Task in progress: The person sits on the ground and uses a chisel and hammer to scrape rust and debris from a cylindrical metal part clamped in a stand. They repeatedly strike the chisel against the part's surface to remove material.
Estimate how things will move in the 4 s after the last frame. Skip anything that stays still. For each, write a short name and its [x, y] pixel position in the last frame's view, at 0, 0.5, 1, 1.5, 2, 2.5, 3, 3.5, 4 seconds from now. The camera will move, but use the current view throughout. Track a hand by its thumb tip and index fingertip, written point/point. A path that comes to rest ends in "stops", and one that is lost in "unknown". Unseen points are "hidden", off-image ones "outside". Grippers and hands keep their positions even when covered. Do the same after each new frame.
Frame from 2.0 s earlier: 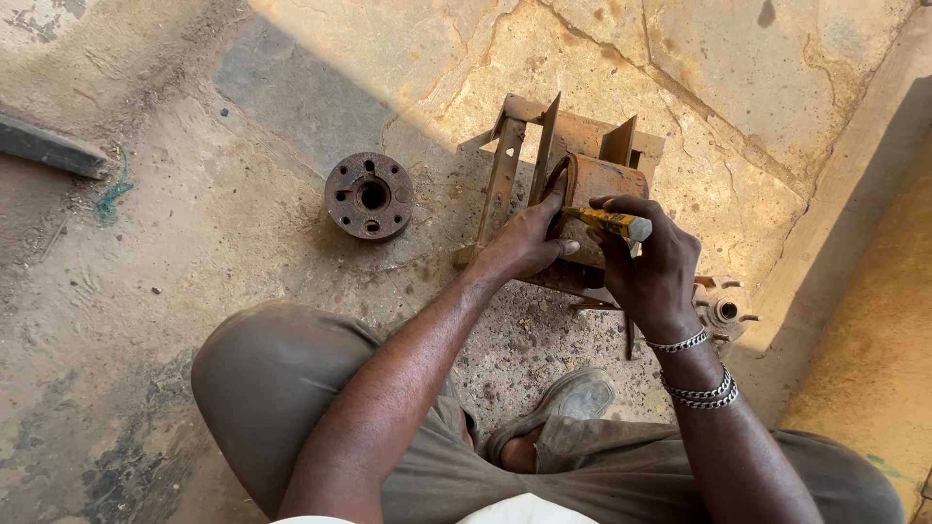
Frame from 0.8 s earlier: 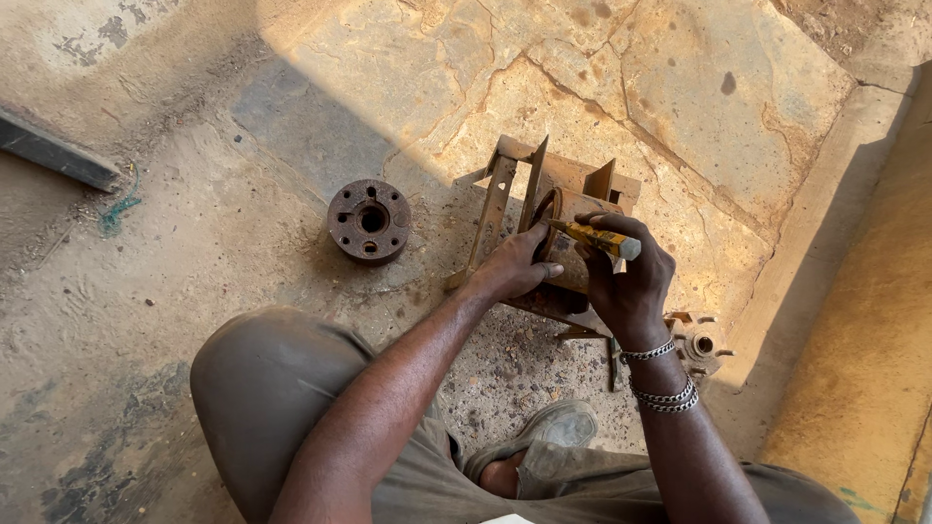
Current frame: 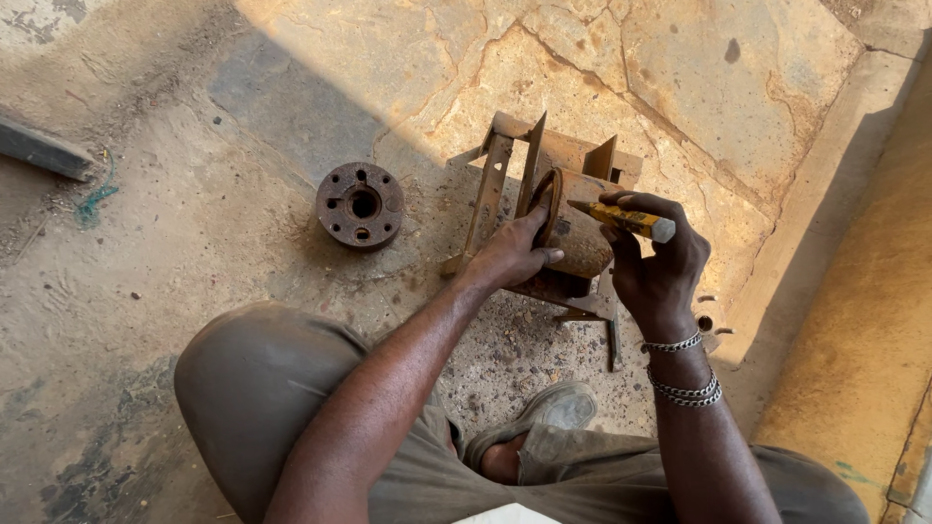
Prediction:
yellow metal chisel: [622, 218] [632, 225] [610, 233] [606, 228] [621, 229] [620, 234] [627, 231] [619, 230] [609, 235]
right hand: [593, 222]/[613, 202] [609, 226]/[631, 208] [603, 234]/[620, 217] [609, 233]/[622, 213] [607, 231]/[622, 214] [596, 233]/[615, 215] stops

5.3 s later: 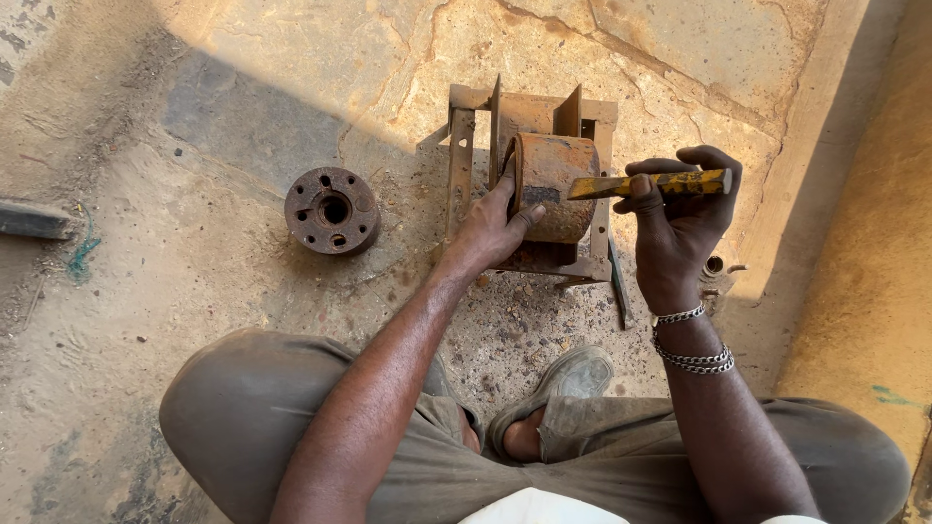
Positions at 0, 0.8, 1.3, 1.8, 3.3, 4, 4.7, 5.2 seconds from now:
yellow metal chisel: [651, 185] [641, 188] [585, 184] [605, 187] [627, 192] [617, 197] [624, 197] [635, 190]
right hand: [634, 179]/[673, 162] [604, 195]/[666, 159] [582, 185]/[619, 156] [595, 184]/[616, 164] [609, 195]/[646, 176] [611, 197]/[634, 182] [608, 197]/[637, 177] [612, 193]/[644, 168]

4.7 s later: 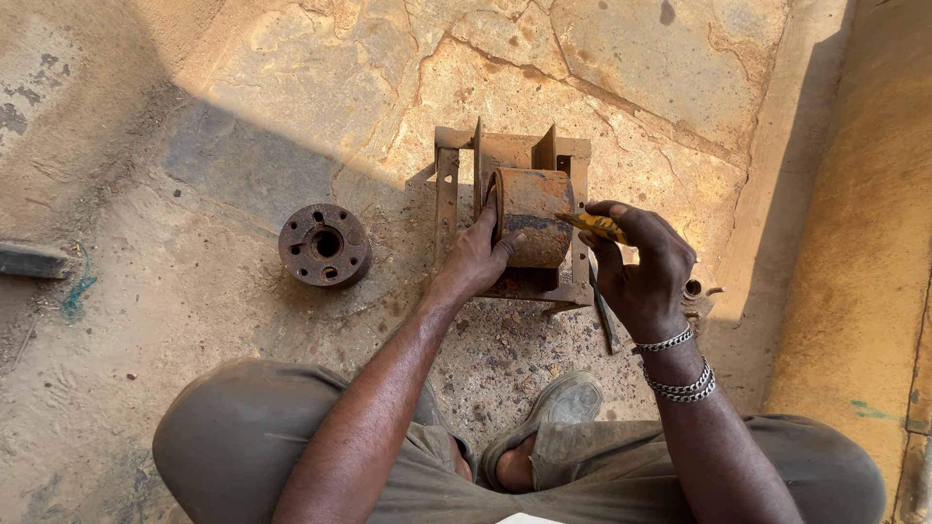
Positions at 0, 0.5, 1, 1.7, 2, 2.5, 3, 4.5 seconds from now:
yellow metal chisel: [596, 226] [605, 220] [598, 222] [562, 225] [555, 224] [540, 210] [530, 204] [552, 201]
left hand: [521, 236]/[488, 207] [522, 238]/[491, 213] [525, 235]/[491, 200] [524, 248]/[496, 214] [527, 254]/[500, 217] [532, 253]/[504, 216] [537, 248]/[508, 210] [541, 247]/[513, 209]
right hand: [582, 226]/[605, 208] [586, 223]/[611, 199] [583, 225]/[610, 205] [562, 230]/[585, 209] [548, 228]/[570, 202] [538, 215]/[555, 187] [533, 204]/[546, 176] [553, 202]/[571, 175]

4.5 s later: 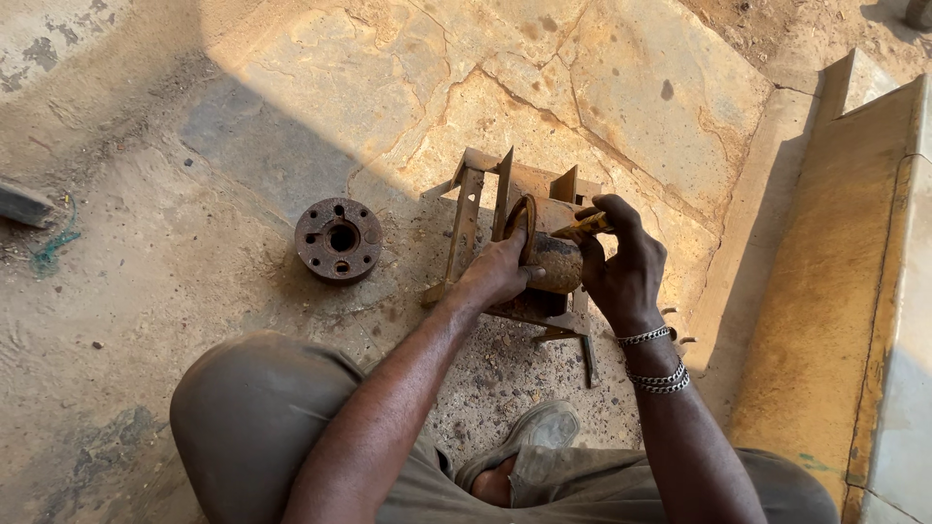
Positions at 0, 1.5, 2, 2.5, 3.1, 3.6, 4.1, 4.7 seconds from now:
yellow metal chisel: [582, 226] [593, 231] [606, 236] [609, 238] [640, 237] [648, 238] [653, 245] [614, 231]
left hand: [546, 272]/[521, 233] [544, 275]/[515, 221] [540, 276]/[514, 215] [536, 274]/[508, 209] [530, 275]/[506, 229] [524, 277]/[509, 236] stops
right hand: [580, 228]/[608, 204] [597, 234]/[625, 211] [610, 239]/[642, 219] [609, 240]/[641, 221] [616, 235]/[653, 217] [625, 239]/[663, 221] [629, 242]/[667, 226] [622, 232]/[658, 210]

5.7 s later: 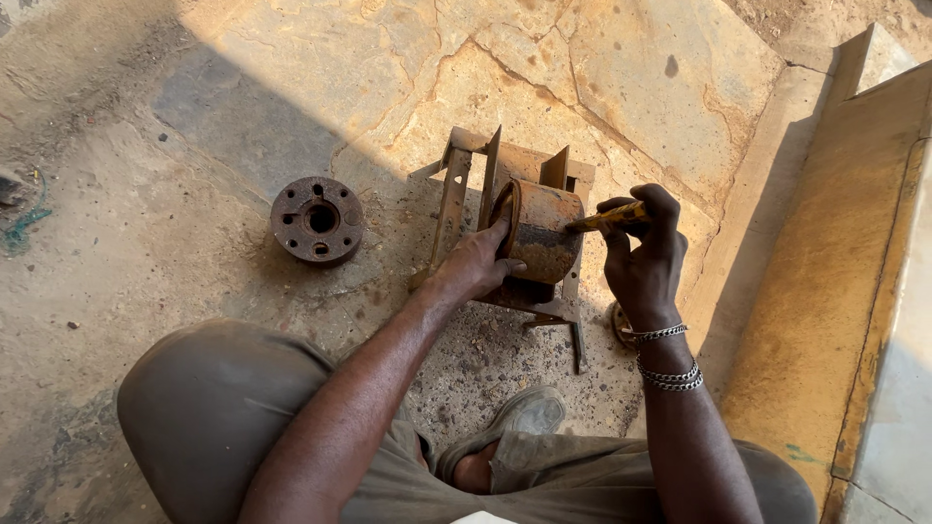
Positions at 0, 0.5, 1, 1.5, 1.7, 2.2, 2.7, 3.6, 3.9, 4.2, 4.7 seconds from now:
yellow metal chisel: [609, 217] [623, 212] [626, 233] [602, 226] [603, 216] [619, 209] [656, 232] [691, 233] [660, 239] [675, 232] [669, 233]
left hand: [527, 272]/[506, 232] [521, 269]/[503, 229] [535, 272]/[520, 203] [535, 263]/[496, 178] [533, 273]/[513, 200] [532, 263]/[537, 189] [460, 283]/[490, 224] [502, 316]/[520, 246] [505, 311]/[523, 241] stops
right hand: [615, 217]/[654, 194] [616, 215]/[662, 182] [610, 235]/[661, 201] [593, 234]/[608, 218] [591, 225]/[611, 206] [598, 211]/[610, 207] [640, 245]/[651, 231] [664, 232]/[690, 214] [633, 238]/[654, 222] [641, 228]/[664, 214] [638, 230]/[660, 216]

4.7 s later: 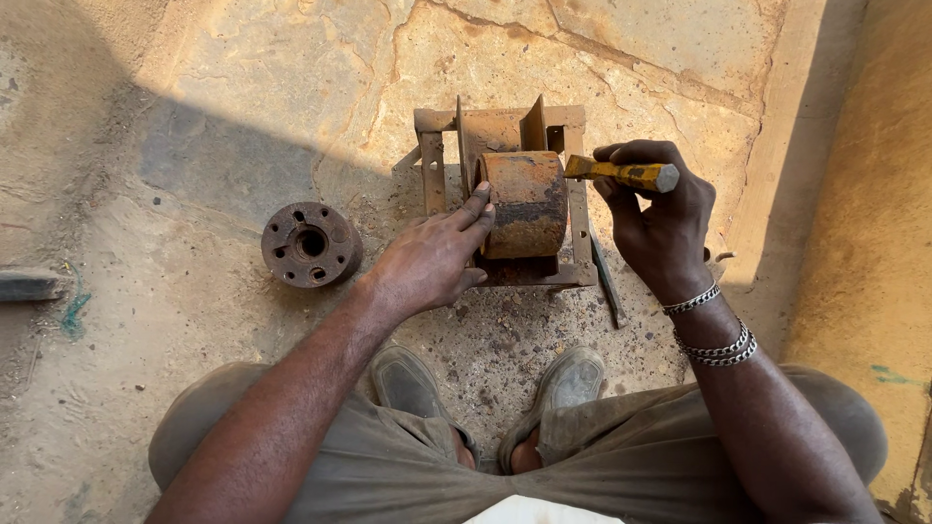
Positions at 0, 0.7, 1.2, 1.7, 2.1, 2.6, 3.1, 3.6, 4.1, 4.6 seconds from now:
yellow metal chisel: [622, 173] [613, 182] [610, 180] [613, 184] [603, 216] [603, 217] [603, 213] [599, 210] [596, 221] [598, 227]
right hand: [589, 177]/[605, 158] [590, 184]/[609, 165] [591, 185]/[609, 165] [590, 189]/[609, 171] [586, 220]/[597, 198] [588, 220]/[602, 200] [589, 215]/[604, 197] [584, 213]/[598, 195] [584, 221]/[597, 203] [576, 237]/[587, 215]

